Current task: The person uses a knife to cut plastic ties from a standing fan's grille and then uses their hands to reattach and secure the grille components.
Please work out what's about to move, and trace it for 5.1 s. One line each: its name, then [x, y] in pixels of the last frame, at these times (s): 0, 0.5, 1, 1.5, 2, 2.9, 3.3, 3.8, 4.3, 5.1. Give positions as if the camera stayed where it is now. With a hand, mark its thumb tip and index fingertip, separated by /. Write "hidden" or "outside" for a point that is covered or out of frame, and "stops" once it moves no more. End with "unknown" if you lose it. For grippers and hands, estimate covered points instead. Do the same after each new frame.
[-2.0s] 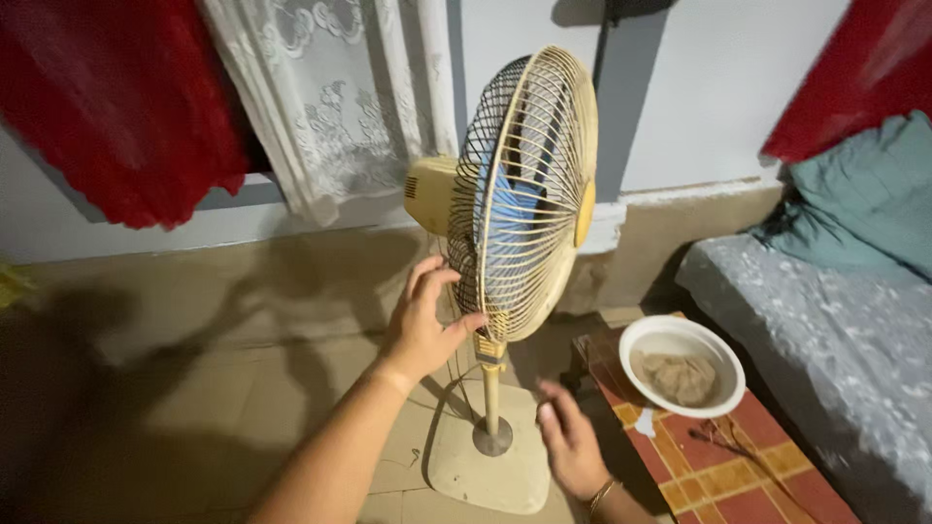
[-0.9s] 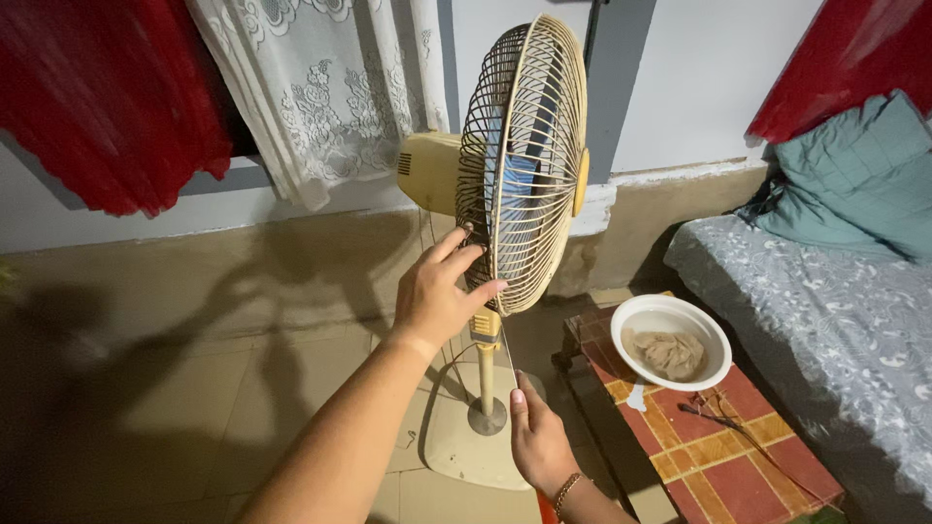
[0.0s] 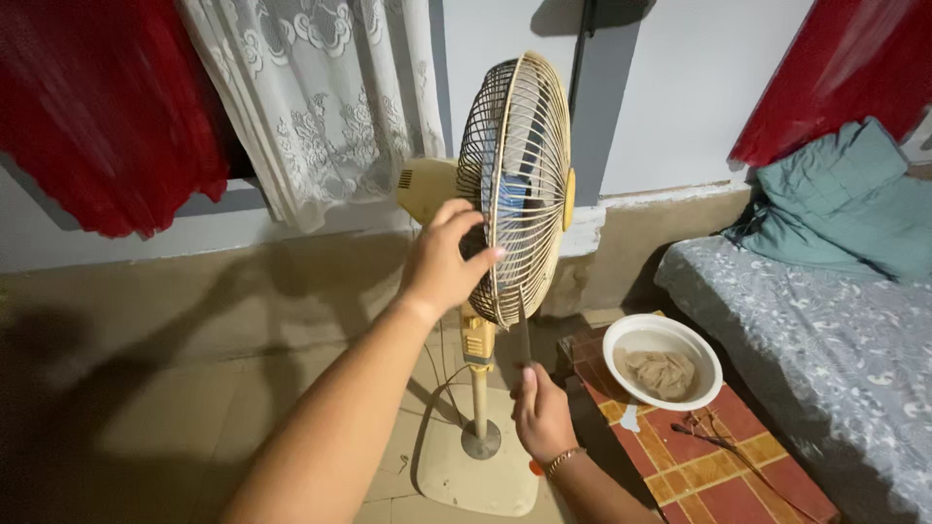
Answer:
knife with orange handle: [527, 364] [518, 314] [512, 307] [515, 307] [516, 307] [513, 310] [562, 318] [594, 196] [578, 178] [590, 174]
cream front fan grille: [530, 189] [534, 183] [534, 186] [540, 184] [543, 187] [536, 189] [538, 187] [542, 181] [546, 176] [556, 172]
cream standing fan with blue blades: [476, 284] [477, 275] [474, 275] [481, 273] [486, 276] [485, 277] [487, 275] [496, 266] [512, 264] [526, 259]
left hand: [499, 254]/[480, 222] [506, 217]/[488, 186] [513, 209]/[493, 191] [519, 204]/[497, 192] [521, 204]/[503, 201] [511, 195]/[498, 190] [510, 194]/[498, 189] [512, 194]/[499, 188] [509, 196]/[493, 179] [486, 265]/[483, 267]
right hand: [526, 371]/[515, 371] [509, 333]/[519, 316] [504, 334]/[518, 314] [506, 329]/[517, 319] [509, 323]/[521, 317] [506, 324]/[513, 324] [548, 296]/[550, 290] [554, 198]/[562, 190] [556, 204]/[554, 178] [558, 198]/[563, 177]

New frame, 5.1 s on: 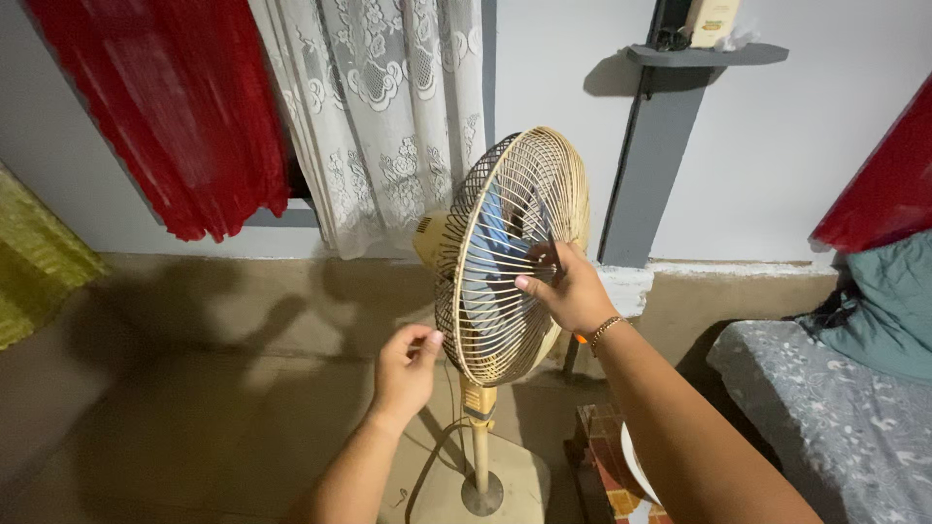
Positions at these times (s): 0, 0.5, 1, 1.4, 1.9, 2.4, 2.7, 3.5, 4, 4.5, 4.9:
knife with orange handle: [558, 262] [558, 267] [558, 268] [563, 265] [574, 265] [573, 272] [574, 392] [532, 443] [508, 412] [505, 405] [510, 413]
cream front fan grille: [521, 255] [523, 257] [522, 257] [528, 258] [527, 253] [531, 254] [534, 256] [530, 268] [518, 274] [512, 283] [511, 280]
cream standing fan with blue blades: [476, 341] [478, 342] [476, 345] [477, 346] [478, 342] [479, 341] [482, 345] [475, 359] [465, 357] stops
left hand: [441, 337]/[441, 337] [398, 317]/[398, 322] [463, 328]/[438, 302] [504, 311]/[484, 245] [512, 309]/[497, 254] [517, 316]/[503, 250] [515, 311]/[503, 251] [515, 320]/[501, 263] [515, 301]/[501, 246] [513, 307]/[498, 255] [513, 298]/[496, 245]
right hand: [518, 283]/[531, 260] [516, 290]/[529, 260] [515, 290]/[531, 259] [523, 292]/[535, 260] [530, 290]/[545, 262] [532, 285]/[546, 260] [572, 403]/[558, 403] [528, 443]/[545, 432] [507, 419]/[509, 424] [500, 408]/[502, 396] [505, 416]/[508, 410]

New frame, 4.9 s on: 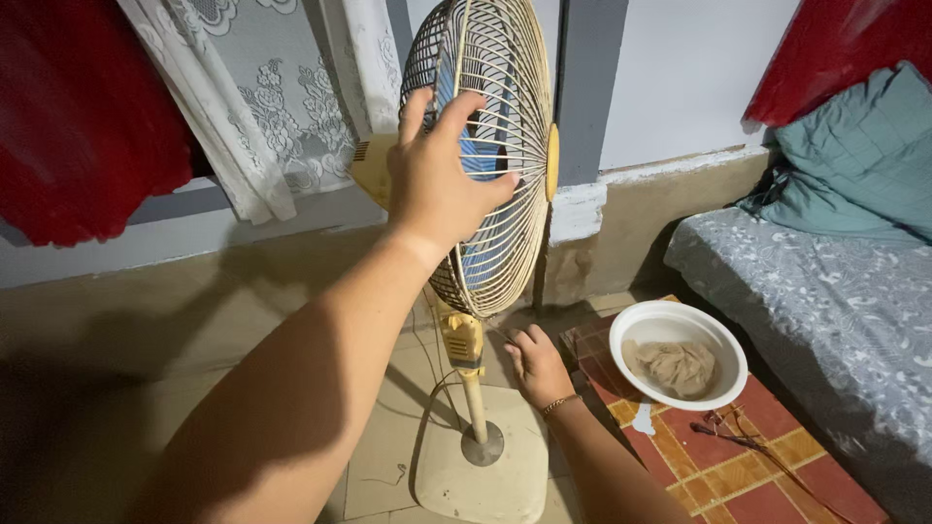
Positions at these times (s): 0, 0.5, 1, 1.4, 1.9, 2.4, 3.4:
knife with orange handle: [513, 341] [504, 347] [499, 334] [511, 337] [535, 345] [611, 360] [702, 314]
cream front fan grille: [505, 151] [510, 152] [515, 157] [504, 149] [514, 152] [534, 148] [497, 318]
cream standing fan with blue blades: [459, 272] [454, 273] [457, 272] [455, 266] [469, 268] [477, 270] [513, 280]
left hand: [511, 178]/[479, 102] [518, 177]/[490, 101] [523, 183]/[494, 115] [511, 179]/[483, 117] [516, 141]/[483, 70] [545, 171]/[518, 91] [497, 310]/[510, 172]
right hand: [508, 346]/[510, 338] [501, 351]/[504, 354] [497, 334]/[492, 328] [501, 342]/[506, 341] [520, 347]/[527, 343] [609, 355]/[615, 354] [667, 283]/[657, 298]

